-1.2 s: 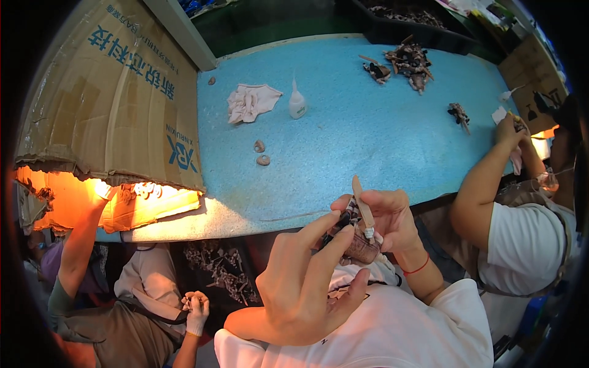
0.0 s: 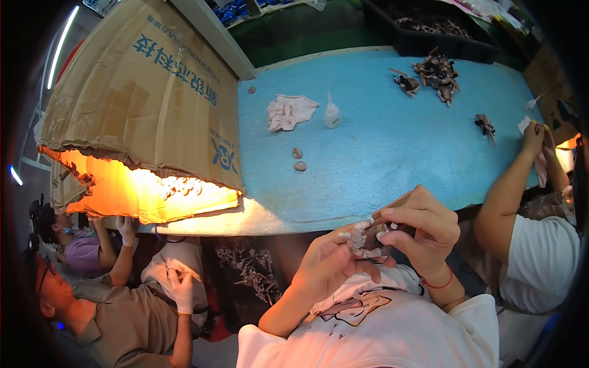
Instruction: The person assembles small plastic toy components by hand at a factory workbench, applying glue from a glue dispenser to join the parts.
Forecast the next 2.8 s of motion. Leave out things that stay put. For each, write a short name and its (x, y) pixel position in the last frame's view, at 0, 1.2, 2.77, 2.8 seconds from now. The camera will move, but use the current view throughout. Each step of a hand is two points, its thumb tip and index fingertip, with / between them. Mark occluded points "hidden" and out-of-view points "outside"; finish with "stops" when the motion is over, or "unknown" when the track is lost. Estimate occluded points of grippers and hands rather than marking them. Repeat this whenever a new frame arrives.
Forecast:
left hand: (337, 252)/(379, 224) (328, 232)/(374, 230) (379, 269)/(369, 223) (380, 271)/(370, 223)
right hand: (376, 241)/(385, 214) (377, 250)/(387, 233) (380, 260)/(368, 218) (381, 260)/(368, 218)

